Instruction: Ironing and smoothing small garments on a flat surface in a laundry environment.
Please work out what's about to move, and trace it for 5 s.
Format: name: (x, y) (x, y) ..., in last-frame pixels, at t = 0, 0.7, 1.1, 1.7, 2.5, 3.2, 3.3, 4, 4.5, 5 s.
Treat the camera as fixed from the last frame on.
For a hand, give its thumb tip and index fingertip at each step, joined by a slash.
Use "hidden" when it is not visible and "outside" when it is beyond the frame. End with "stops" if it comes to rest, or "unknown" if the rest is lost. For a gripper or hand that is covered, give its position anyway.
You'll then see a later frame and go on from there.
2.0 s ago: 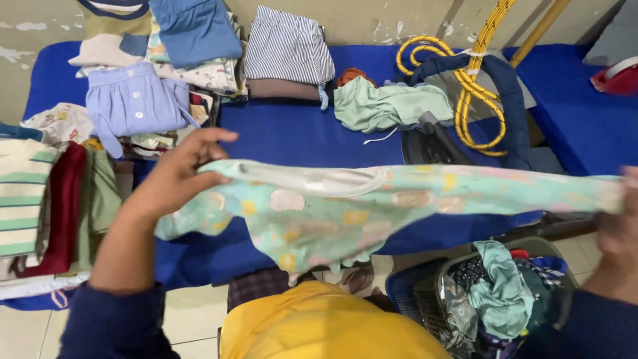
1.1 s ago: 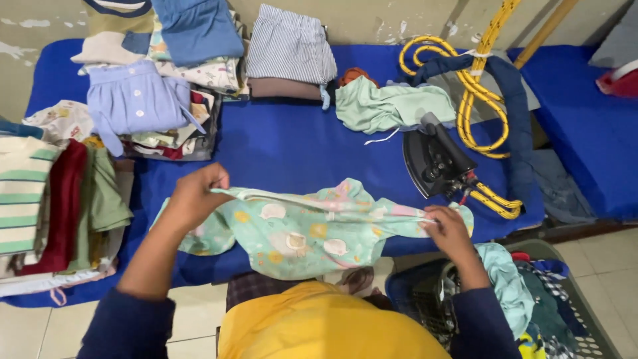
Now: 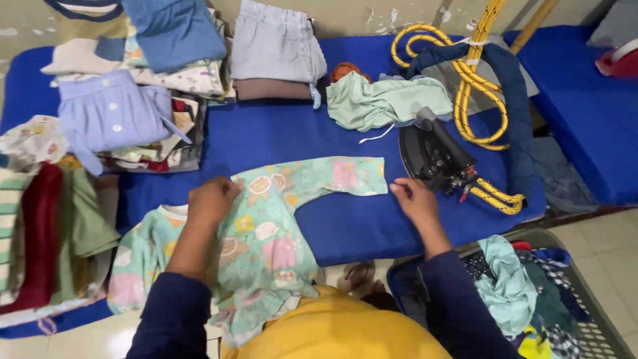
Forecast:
mint green patterned long-sleeve child's top: (249, 239) (223, 238) (226, 239) (230, 238) (230, 242) (256, 240) (252, 243) (259, 238) (246, 239) (245, 242)
left hand: (240, 186)/(233, 189) (298, 226)/(301, 215) (291, 233)/(302, 219) (302, 189)/(302, 173) (325, 186)/(327, 178) (398, 168)/(395, 169) (392, 169)/(388, 168) (245, 177)/(243, 177) (235, 185)/(240, 178) (253, 197)/(258, 181)
right hand: (392, 187)/(397, 183) (402, 181)/(407, 174) (394, 198)/(391, 187) (401, 199)/(403, 176) (386, 188)/(390, 186) (395, 212)/(397, 195) (401, 204)/(406, 184) (399, 200)/(407, 174) (386, 197)/(392, 178) (389, 199)/(392, 183)

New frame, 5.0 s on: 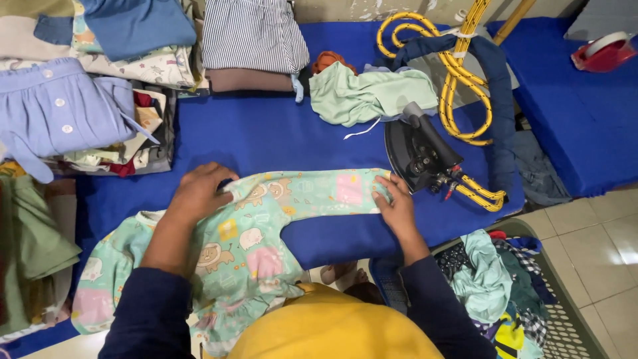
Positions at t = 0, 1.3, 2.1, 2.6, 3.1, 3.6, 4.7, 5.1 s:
mint green patterned long-sleeve child's top: (224, 249) (198, 251) (198, 251) (198, 251) (218, 248) (266, 223) (257, 164) (255, 164)
black steam iron with yellow hose: (421, 153) (420, 152) (253, 181) (379, 178) (436, 169) stops
left hand: (232, 197)/(236, 180) outside unknown
right hand: (375, 195)/(378, 179) (422, 124)/(424, 132) (220, 175)/(237, 152) (364, 167)/(377, 167) (318, 237)/(325, 204) (409, 122)/(425, 134) (276, 222)/(276, 212) (274, 222)/(277, 221)

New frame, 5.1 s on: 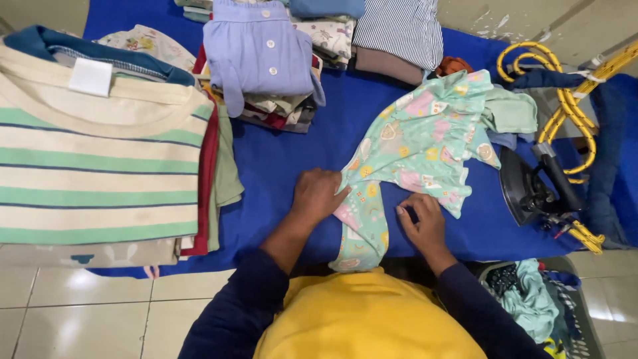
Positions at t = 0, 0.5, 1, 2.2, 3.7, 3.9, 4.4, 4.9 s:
mint green patterned long-sleeve child's top: (414, 150) (420, 154) (431, 162) (425, 145) (418, 171) (432, 204) outside (398, 118)
left hand: (349, 188)/(334, 191) (351, 185)/(339, 184) (341, 150)/(345, 155) (369, 181)/(351, 191) (352, 171)/(356, 182) (360, 168)/(364, 167) outside (335, 192)/(320, 184)
right hand: (400, 207)/(402, 207) (385, 233)/(395, 219) (421, 240)/(415, 224) (444, 216)/(443, 208) (432, 226)/(432, 206) (464, 251)/(460, 223) outside (469, 216)/(475, 193)

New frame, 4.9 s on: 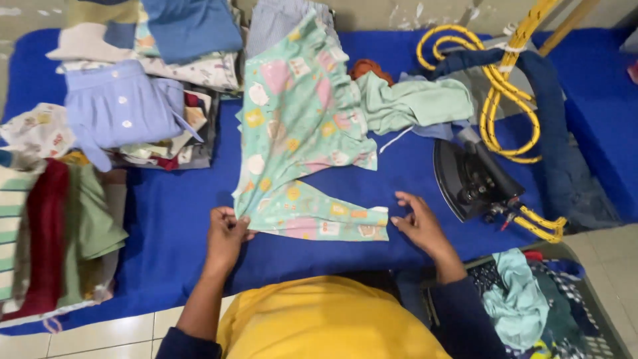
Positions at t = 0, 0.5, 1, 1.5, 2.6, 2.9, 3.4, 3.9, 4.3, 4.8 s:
black steam iron with yellow hose: (475, 179) (475, 179) (475, 179) (475, 179) (475, 179) (475, 179) (469, 177) (355, 223) (272, 213) (393, 230)
left hand: (244, 218)/(231, 213) (258, 224)/(246, 198) (259, 226)/(254, 208) (261, 226)/(251, 206) (357, 242)/(353, 201) (338, 235)/(333, 195) (253, 210)/(241, 198) (251, 210)/(241, 210) (212, 217)/(205, 215) (269, 212)/(264, 210)
right hand: (396, 220)/(399, 195) (379, 222)/(382, 216) (375, 227)/(383, 200) (386, 242)/(381, 222) (404, 203)/(408, 196) (362, 233)/(363, 201) (475, 152)/(491, 161) (347, 213)/(361, 197) (248, 210)/(264, 189) (380, 212)/(395, 199)

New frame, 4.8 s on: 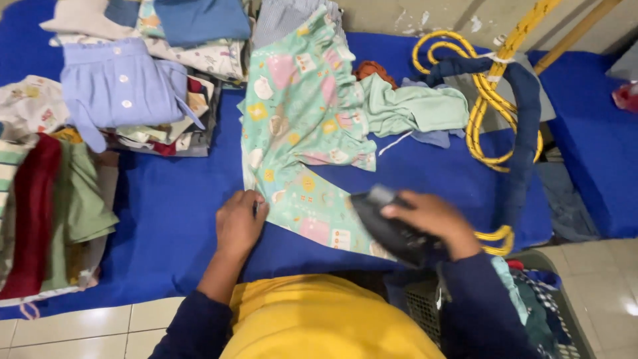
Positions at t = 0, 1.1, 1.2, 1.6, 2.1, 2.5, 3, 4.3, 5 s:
mint green patterned long-sleeve child's top: (304, 130) (330, 184) (348, 212) (345, 116) (331, 133) (329, 202) (327, 201) (313, 182) (320, 173)
black steam iron with yellow hose: (394, 227) (481, 200) stops
left hand: (265, 204)/(260, 202) (242, 269)/(249, 261) (210, 252)/(218, 237) outside/(172, 5) (203, 146)/(206, 137) (252, 276)/(237, 256) (236, 281)/(237, 273) (279, 159)/(269, 133) (247, 150)/(245, 137)
right hand: (380, 210)/(393, 199) (442, 200)/(437, 202) (493, 221)/(491, 220) (546, 52)/(556, 66) (480, 181)/(468, 175) (400, 234)/(398, 217) (370, 237)/(372, 206) (325, 140)/(331, 116) (354, 245)/(353, 206)

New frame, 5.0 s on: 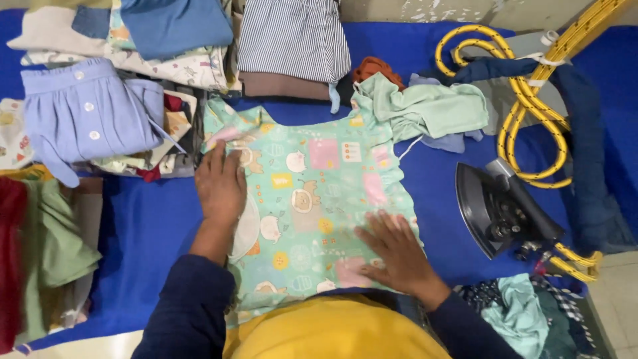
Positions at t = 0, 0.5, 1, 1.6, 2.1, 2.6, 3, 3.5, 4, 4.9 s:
mint green patterned long-sleeve child's top: (314, 204) (311, 207) (308, 214) (293, 215) (297, 219) (310, 213) (313, 220) (298, 241) (294, 227) outside
black steam iron with yellow hose: (503, 209) (493, 211) (387, 208) (318, 158) (346, 186) (304, 275) (395, 253) (489, 204) (494, 209) (494, 209)
left hand: (240, 168)/(237, 155) (235, 277)/(227, 248) (232, 298)/(225, 288) (219, 293)/(219, 284) (227, 295)/(223, 283) (212, 309)/(222, 297) (234, 305)/(236, 302) (180, 325)/(195, 314) (225, 193)/(213, 186) (163, 53)/(96, 30)
right hand: (357, 272)/(355, 230) (511, 174)/(516, 188) (387, 206)/(399, 204) (295, 150)/(297, 135) (320, 185)/(341, 159) (277, 308)/(284, 261) (380, 246)/(396, 217) (491, 177)/(512, 162) (341, 170)/(351, 158) outside

